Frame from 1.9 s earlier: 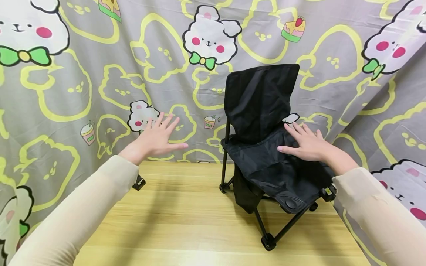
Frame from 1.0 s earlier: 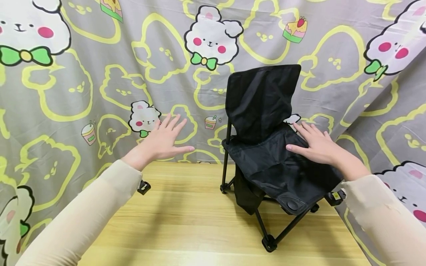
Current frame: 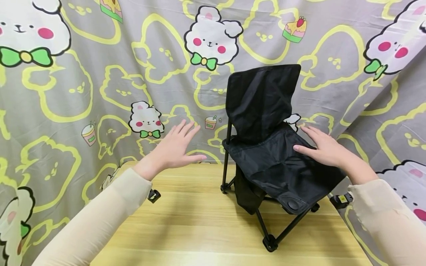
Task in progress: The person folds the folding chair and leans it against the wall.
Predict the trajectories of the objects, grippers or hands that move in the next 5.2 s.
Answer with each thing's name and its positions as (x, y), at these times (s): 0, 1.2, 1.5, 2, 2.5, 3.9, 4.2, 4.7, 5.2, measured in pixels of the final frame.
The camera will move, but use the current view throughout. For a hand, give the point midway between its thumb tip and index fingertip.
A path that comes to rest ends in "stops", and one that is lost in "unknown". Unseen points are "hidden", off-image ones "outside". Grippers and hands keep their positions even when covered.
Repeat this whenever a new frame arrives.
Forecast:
left hand: (203, 141) (219, 156) (225, 160) (234, 165) (242, 170) (275, 196) (281, 203) (289, 208) (294, 210)
right hand: (300, 137) (308, 145) (312, 146) (318, 144) (325, 145) (336, 153) (336, 155) stops

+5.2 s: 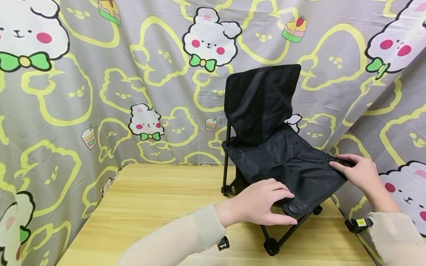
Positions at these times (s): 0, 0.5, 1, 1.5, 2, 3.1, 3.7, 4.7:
black folding chair: (271, 152) (267, 153) (262, 153) (255, 151) (249, 151) (239, 152) (232, 151) (225, 150)
left hand: (295, 213) (293, 215) (281, 212) (266, 210) (250, 206) (222, 199) (206, 198) (186, 190)
right hand: (339, 158) (334, 159) (326, 161) (316, 164) (308, 166) (300, 178) (291, 184) (276, 189)

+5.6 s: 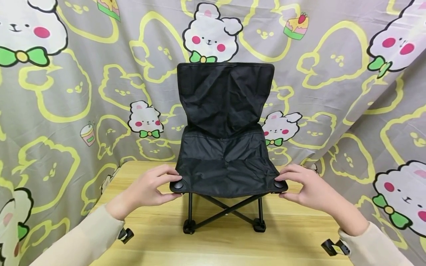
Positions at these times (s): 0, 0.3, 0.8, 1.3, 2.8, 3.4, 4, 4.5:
left hand: (181, 188) (180, 188) (180, 188) (180, 186) (185, 177) (188, 172) (192, 168) (195, 166)
right hand: (280, 190) (277, 190) (278, 189) (275, 190) (270, 182) (266, 177) (264, 173) (262, 170)

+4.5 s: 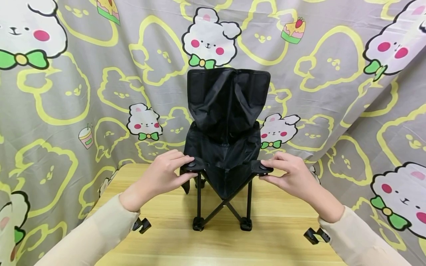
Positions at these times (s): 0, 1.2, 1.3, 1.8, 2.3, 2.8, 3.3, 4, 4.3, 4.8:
left hand: (195, 168) (200, 164) (200, 164) (202, 163) (204, 163) (206, 162) (208, 162) (213, 162) stops
right hand: (261, 172) (256, 168) (253, 168) (253, 167) (250, 166) (247, 164) (244, 164) (239, 163) stops

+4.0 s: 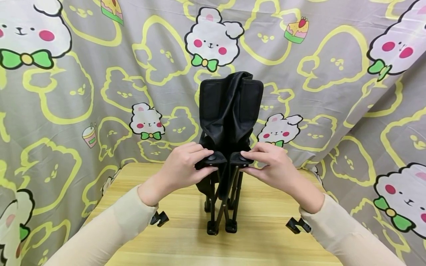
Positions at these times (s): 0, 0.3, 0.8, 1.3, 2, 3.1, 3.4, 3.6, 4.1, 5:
left hand: (215, 162) (217, 162) (218, 162) (219, 163) (219, 163) (216, 165) (210, 163) (205, 163) (197, 165) (193, 177)
right hand: (242, 163) (241, 163) (239, 164) (239, 164) (238, 165) (243, 165) (247, 164) (250, 163) (254, 166) (256, 176)

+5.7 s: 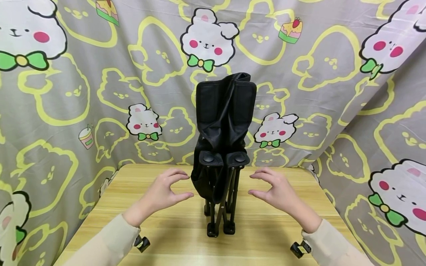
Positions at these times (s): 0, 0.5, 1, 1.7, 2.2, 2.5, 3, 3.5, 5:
left hand: (190, 188) (192, 197) (194, 205) (197, 216) (199, 223) (200, 225) (205, 232) (209, 237) (212, 238)
right hand: (251, 186) (250, 195) (249, 201) (247, 212) (244, 221) (243, 227) (239, 233) (235, 235) (232, 235)

